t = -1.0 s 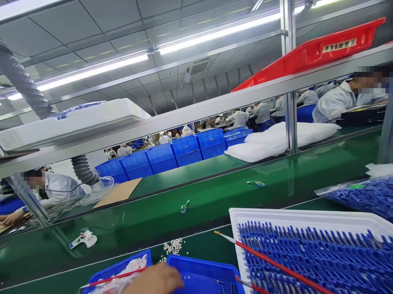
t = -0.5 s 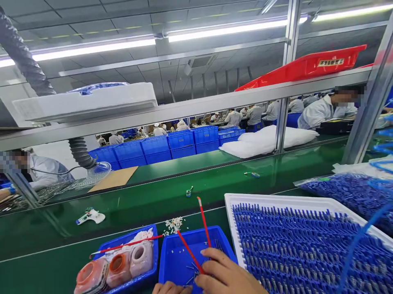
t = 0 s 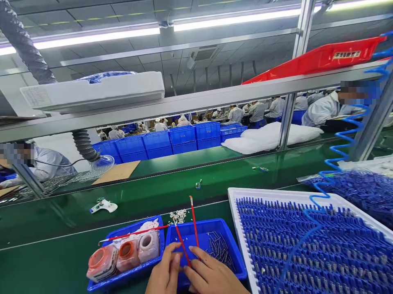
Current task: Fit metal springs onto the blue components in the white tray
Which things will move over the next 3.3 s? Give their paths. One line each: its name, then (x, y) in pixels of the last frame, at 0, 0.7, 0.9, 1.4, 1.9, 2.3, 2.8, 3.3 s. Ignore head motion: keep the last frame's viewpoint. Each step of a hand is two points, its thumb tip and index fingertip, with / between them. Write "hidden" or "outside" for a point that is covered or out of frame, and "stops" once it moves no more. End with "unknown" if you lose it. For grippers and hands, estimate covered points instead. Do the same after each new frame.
red-handled thin brush: (196, 231) (196, 258) (195, 260) (201, 263) stops
red-handled thin brush: (187, 260) (181, 272) (180, 277) (181, 273) (185, 277) stops
pinch of small metal springs: hidden hidden hidden hidden hidden hidden (214, 247) (205, 226)
left hand: (175, 252)/(182, 250) (182, 243)/(182, 243) (182, 244)/(182, 243) (178, 242)/(178, 241) (181, 244)/(182, 246) (182, 245)/(184, 247) (192, 235)/(192, 225) (197, 203)/(213, 213)
right hand: (184, 284)/(184, 267) outside/(185, 280) outside/(185, 287) (221, 255)/(209, 245) (218, 274)/(201, 245) (215, 255)/(207, 258) (219, 244)/(211, 249) (210, 227)/(200, 233)

